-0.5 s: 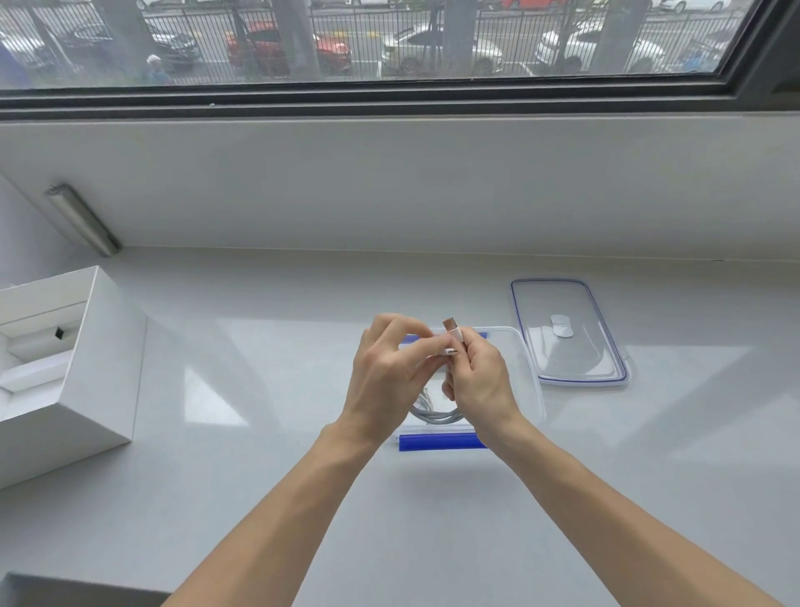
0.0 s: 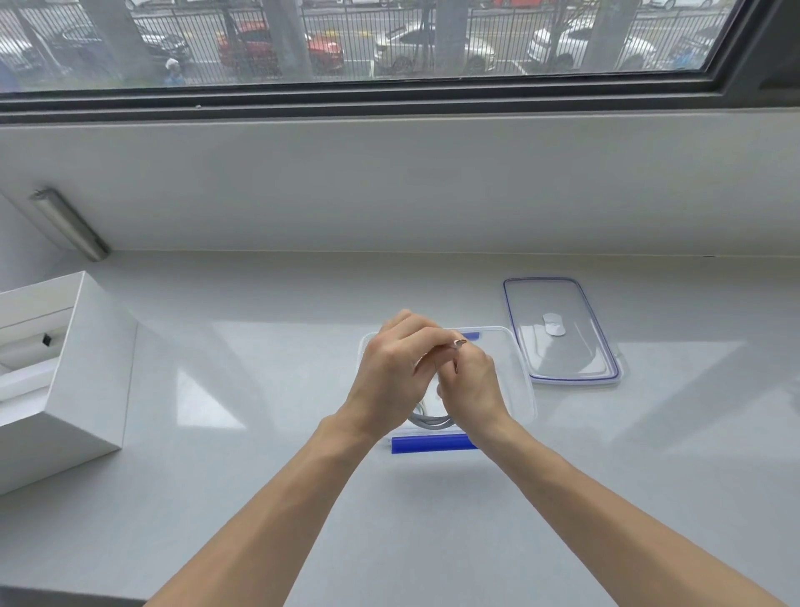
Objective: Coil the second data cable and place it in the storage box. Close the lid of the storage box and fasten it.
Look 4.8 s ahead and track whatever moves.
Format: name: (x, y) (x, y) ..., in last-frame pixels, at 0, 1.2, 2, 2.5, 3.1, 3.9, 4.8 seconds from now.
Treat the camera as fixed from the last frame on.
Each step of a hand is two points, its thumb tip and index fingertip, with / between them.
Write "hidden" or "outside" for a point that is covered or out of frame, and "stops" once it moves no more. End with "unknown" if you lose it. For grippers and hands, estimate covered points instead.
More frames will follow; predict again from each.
coiled white data cable: (434, 395) (459, 369) (466, 394) stops
clear lid with blue rim: (559, 329) (559, 329) (559, 329) (559, 329) (557, 328) (562, 319) (445, 247)
left hand: (448, 341)/(450, 337) (442, 350)/(440, 352) (448, 375)/(446, 382) (483, 301)/(478, 303) (514, 306)/(516, 300) (510, 291)/(511, 268) (354, 236)/(399, 254)
right hand: (448, 353)/(430, 364) (486, 364)/(481, 366) (485, 389)/(489, 393) (499, 306)/(501, 313) (567, 319)/(572, 302) (613, 309)/(618, 296) (497, 252)/(492, 244)

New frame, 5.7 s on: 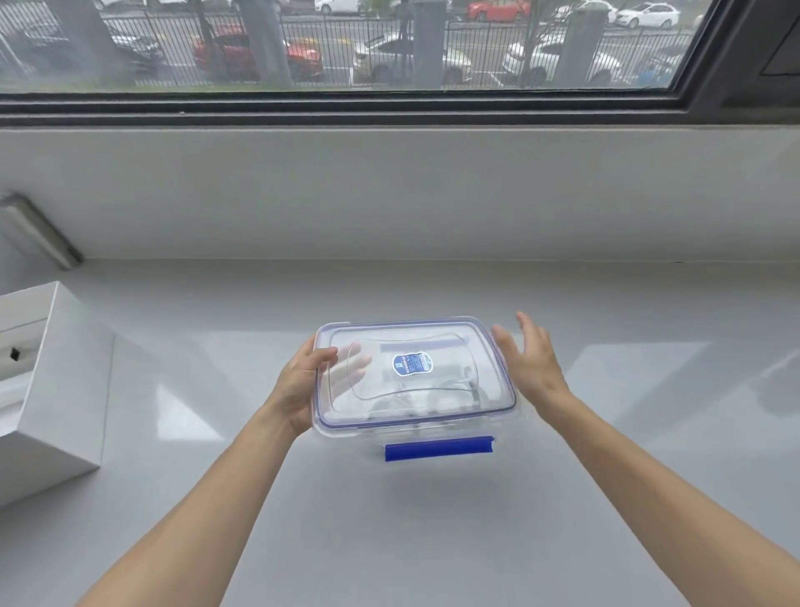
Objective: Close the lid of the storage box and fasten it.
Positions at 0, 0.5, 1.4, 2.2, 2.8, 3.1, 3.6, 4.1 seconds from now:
clear lid with blue rim: (414, 373) (431, 379) stops
left hand: (340, 354)/(347, 334) (359, 353)/(365, 353) (360, 354)/(350, 334) (402, 324)/(380, 290) (427, 338)/(415, 335) (429, 339)/(415, 343) (435, 333)/(424, 338) (434, 331)/(424, 334)
right hand: (492, 323)/(509, 314) (506, 365)/(502, 357) (505, 361)/(507, 359) (487, 386)/(534, 385) (452, 410)/(466, 438) (449, 407)/(450, 437) (442, 408)/(442, 434) (442, 410)/(442, 428)

